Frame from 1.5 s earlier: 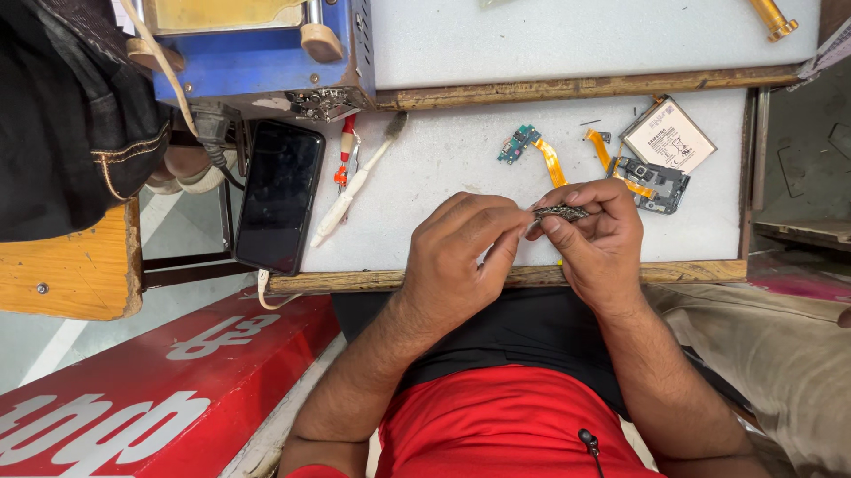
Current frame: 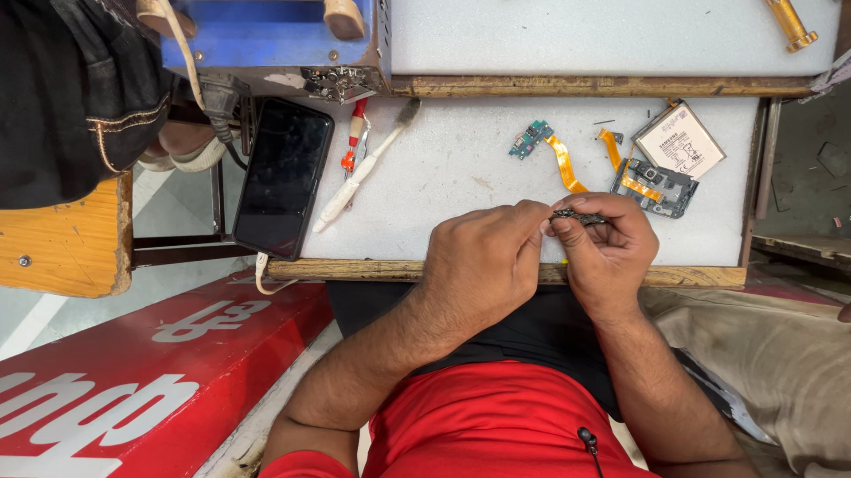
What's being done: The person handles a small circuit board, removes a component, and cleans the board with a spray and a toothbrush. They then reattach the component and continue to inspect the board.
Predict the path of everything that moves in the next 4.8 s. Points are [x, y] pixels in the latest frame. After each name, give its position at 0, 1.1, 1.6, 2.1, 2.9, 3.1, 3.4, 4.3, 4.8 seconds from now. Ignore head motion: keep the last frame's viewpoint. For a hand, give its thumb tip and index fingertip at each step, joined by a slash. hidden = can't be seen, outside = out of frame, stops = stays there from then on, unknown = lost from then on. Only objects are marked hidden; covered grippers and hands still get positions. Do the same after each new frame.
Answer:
small phone motherboard: [577, 216] [566, 215] [566, 214] [574, 209] [553, 206] [542, 207] [535, 215] [531, 192] [543, 168]
left hand: [533, 227]/[541, 215] [535, 226]/[539, 213] [544, 218]/[541, 220] [550, 226]/[546, 219] [534, 220]/[535, 200] [522, 222]/[524, 207] [518, 227]/[521, 214] [510, 217]/[519, 201] [530, 227]/[530, 175]
right hand: [560, 221]/[578, 206] [566, 223]/[579, 216] [569, 221]/[583, 216] [577, 214]/[595, 208] [553, 215]/[570, 204] [538, 214]/[554, 206] [532, 217]/[547, 213] [547, 211]/[543, 201] [551, 196]/[552, 180]

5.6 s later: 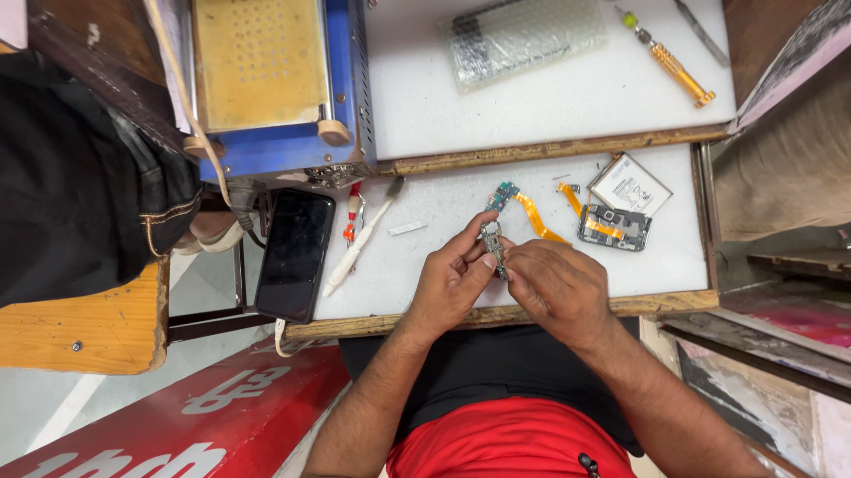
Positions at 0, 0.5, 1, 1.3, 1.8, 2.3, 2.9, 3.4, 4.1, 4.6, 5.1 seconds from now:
small phone motherboard: [495, 247] [489, 246] [494, 247] [496, 256] [494, 256] [501, 258] [494, 255] [494, 255] [486, 258] [497, 264] [479, 253]
small copper foil piece: hidden hidden hidden hidden [505, 265] [514, 263] [535, 244] [521, 258] [513, 264] [521, 265] [524, 235]
left hand: [491, 259]/[493, 212] [487, 257]/[488, 211] [500, 271]/[494, 211] [499, 281]/[498, 222] [499, 277]/[498, 221] [511, 285]/[504, 227] [488, 270]/[489, 215] [514, 272]/[516, 246] [509, 268]/[502, 260] [521, 272]/[514, 264] [479, 256]/[486, 221]
right hand: [506, 265]/[512, 261] [500, 274]/[505, 254] [506, 266]/[506, 253] [507, 274]/[511, 264] [509, 268]/[510, 257] [517, 267]/[521, 257] [550, 251]/[554, 247] [546, 253]/[548, 251] [526, 261]/[526, 250] [541, 265]/[541, 256] [544, 237]/[543, 220]

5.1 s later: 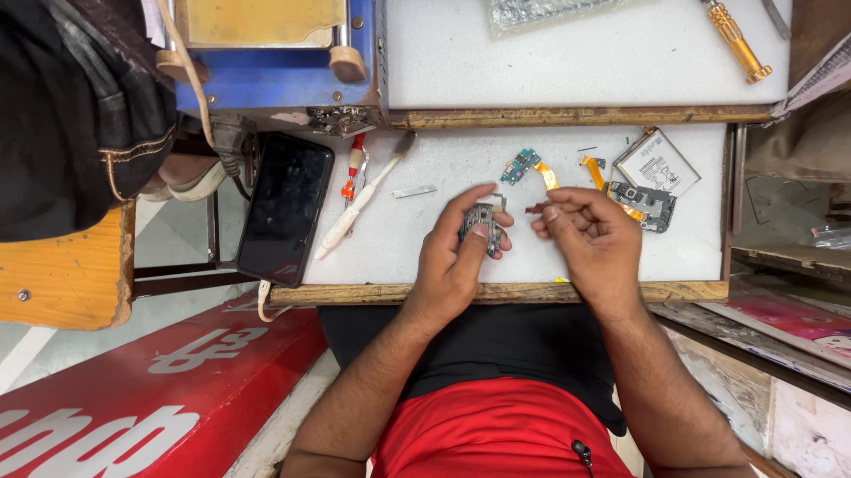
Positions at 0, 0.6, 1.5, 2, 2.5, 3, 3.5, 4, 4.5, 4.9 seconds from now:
small phone motherboard: [483, 224] [482, 220] [515, 241] [569, 227] [579, 207] [564, 205] [564, 212] [561, 220] [566, 227] [566, 230]
small flat metal blade: [414, 191] [414, 191] [414, 191] [414, 191] [414, 191] [414, 191] [423, 199] [466, 212] hidden hidden
small copper foil piece: [536, 208] [544, 175] stops
left hand: [483, 227]/[493, 190] [478, 218]/[490, 181] [515, 248]/[512, 231] [518, 312]/[535, 292] outside/[633, 449] [406, 188]/[402, 163] [411, 200]/[405, 192] [449, 217]/[452, 208] [525, 234]/[536, 215] [516, 238]/[536, 216]
right hand: [550, 213]/[551, 194] [553, 212]/[547, 189] [531, 244]/[530, 227] [581, 223]/[586, 209] [569, 214]/[585, 196] [547, 213]/[564, 181] [548, 216]/[557, 201] [556, 219]/[554, 202] [548, 225]/[543, 214] [545, 225]/[540, 218]

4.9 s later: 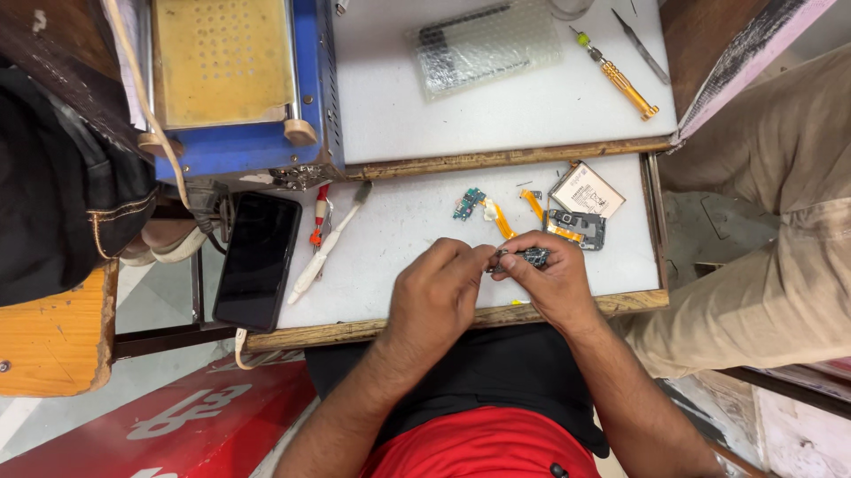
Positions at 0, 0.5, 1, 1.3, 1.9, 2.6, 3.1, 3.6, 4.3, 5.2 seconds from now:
small phone motherboard: [521, 259] [512, 266] [515, 277] [519, 281] [525, 286] [519, 259] [473, 277] [441, 263] [467, 280] [476, 270]
black phone frame cover with orange strip: [574, 230] [574, 230] [574, 230] [574, 230] [574, 230] [574, 230] [574, 230] [573, 233] [570, 213] [570, 213]
left hand: [474, 270]/[488, 248] [464, 270]/[471, 264] [459, 284]/[480, 277] [462, 291]/[482, 280] [475, 298]/[493, 282] [380, 238]/[387, 219] [447, 271]/[445, 260] [433, 260]/[424, 237] [460, 309]/[450, 259] [451, 272]/[462, 254]
right hand: [506, 257]/[501, 251] [496, 268]/[490, 259] [501, 282]/[496, 272] [503, 287]/[500, 278] [511, 295]/[509, 284] [518, 256]/[503, 240] [477, 286]/[466, 250] [588, 254]/[597, 230] [490, 293]/[483, 269] [517, 251]/[499, 207]

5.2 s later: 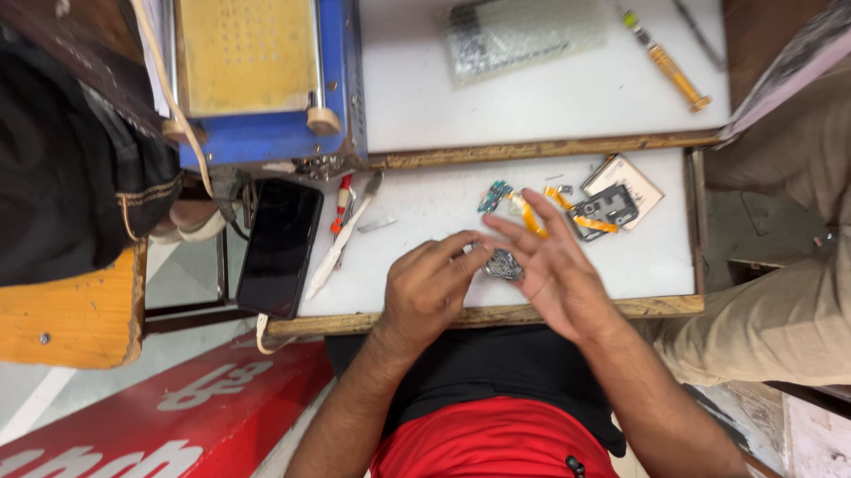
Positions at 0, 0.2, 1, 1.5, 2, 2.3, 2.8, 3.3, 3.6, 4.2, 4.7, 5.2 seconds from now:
small phone motherboard: [500, 263] [499, 252] [512, 223] [530, 227] [532, 225] [530, 241] [530, 244] [528, 243] [542, 237] [550, 254] [538, 257] [546, 229]
white toothbrush: [343, 238] [343, 238] [343, 238] [343, 238] [343, 238] [343, 238] [343, 238] [343, 238] [343, 238] [343, 238] [356, 216] [388, 236]
clear spray bottle: hidden outside outside [600, 53] [437, 314] [496, 292] [505, 298] [462, 180] [441, 35] [414, 59] stops
left hand: [474, 264]/[486, 247] [473, 264]/[489, 250] outside [600, 91]/outside [455, 321]/[443, 232] [511, 306]/[506, 247] [520, 301]/[511, 253] [495, 185]/[456, 128] [471, 42]/outside [353, 209]/[343, 195] [362, 240]/[352, 215] [387, 250]/[391, 221]
right hand: [544, 246]/[526, 198] [515, 254]/[523, 185] [517, 224]/[495, 190] [557, 210]/[515, 183] [559, 208]/[516, 183] [573, 204]/[511, 202] [577, 205]/[518, 198] [553, 217]/[531, 190] [560, 209]/[542, 192] [584, 200]/[543, 214] [583, 207]/[538, 216] [610, 185]/[561, 180]

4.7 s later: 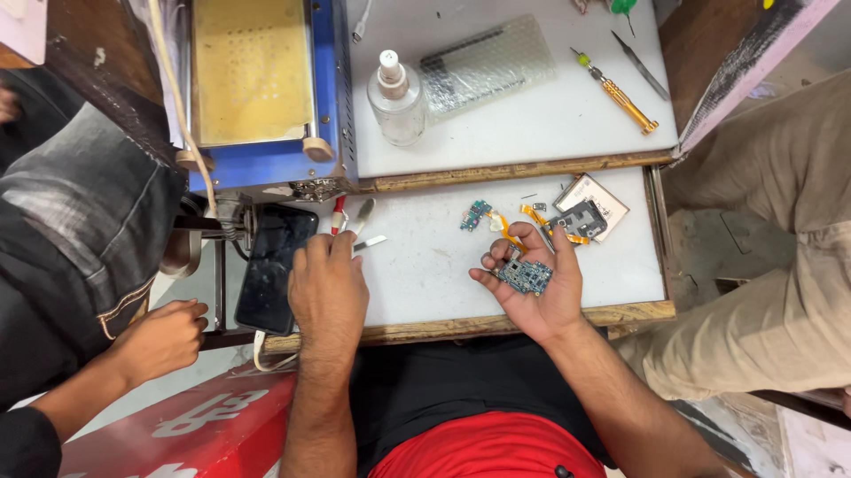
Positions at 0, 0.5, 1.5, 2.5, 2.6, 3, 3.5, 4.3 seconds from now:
small phone motherboard: [523, 275] [526, 246] [551, 250] [538, 252] [545, 260] [541, 252] [545, 255] [537, 267]
white toothbrush: [350, 239] [379, 256] [509, 268] [514, 298] [475, 285] [509, 300] [513, 298] [484, 275]
left hand: [356, 263]/[347, 241] [379, 271]/[383, 244] [499, 302]/[524, 256] [505, 307]/[531, 267] [501, 307]/[521, 275] [497, 309]/[526, 265] [493, 315]/[516, 286] [493, 312]/[519, 271]
right hand: [561, 226]/[520, 236] [582, 204]/[537, 201] [614, 204]/[562, 205] [610, 208]/[551, 203] [611, 209]/[551, 203] [613, 210]/[555, 204] [618, 213]/[559, 205] [615, 222]/[547, 212]

